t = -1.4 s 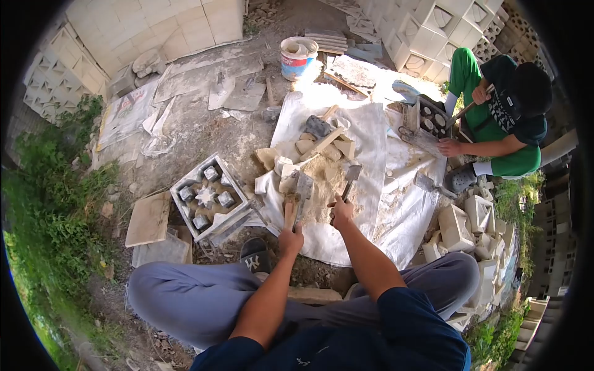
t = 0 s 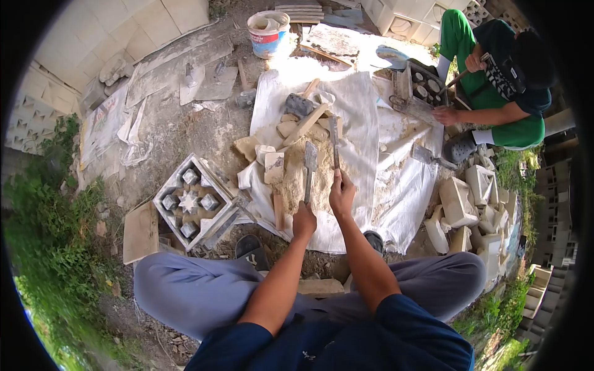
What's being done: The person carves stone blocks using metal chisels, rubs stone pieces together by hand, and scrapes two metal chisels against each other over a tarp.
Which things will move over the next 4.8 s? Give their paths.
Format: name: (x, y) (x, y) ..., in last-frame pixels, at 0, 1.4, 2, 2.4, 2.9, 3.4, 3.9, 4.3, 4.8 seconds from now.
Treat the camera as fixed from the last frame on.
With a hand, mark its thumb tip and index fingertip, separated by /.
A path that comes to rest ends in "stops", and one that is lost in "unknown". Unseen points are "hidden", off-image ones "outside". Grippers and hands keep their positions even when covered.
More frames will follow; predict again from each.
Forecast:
metal chisel with a short flat blade: (335, 148) (331, 169) (333, 166) (331, 171) (329, 172) (326, 173) (326, 172) stops
right hand: (338, 172)/(335, 174) (335, 185)/(335, 196) (338, 183)/(338, 193) (335, 186)/(336, 196) (334, 187)/(334, 197) (331, 188)/(331, 199) stops

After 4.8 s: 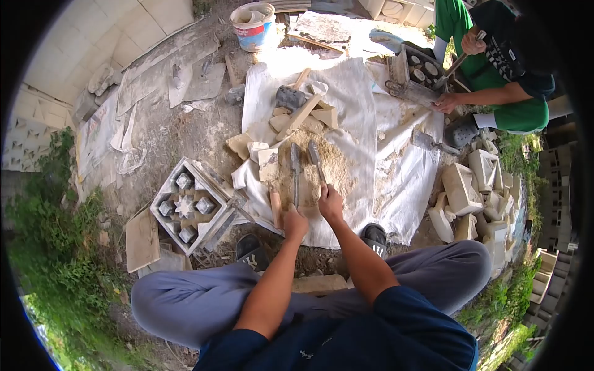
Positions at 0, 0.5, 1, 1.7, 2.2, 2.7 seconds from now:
metal chisel with a short flat blade: (317, 164) (317, 163) (321, 154) (321, 166) (320, 157) (328, 138)
right hand: (323, 182)/(325, 192) (324, 182)/(326, 191) (326, 177)/(327, 183) (328, 186)/(331, 194) (326, 180)/(328, 184) (332, 164)/(331, 172)

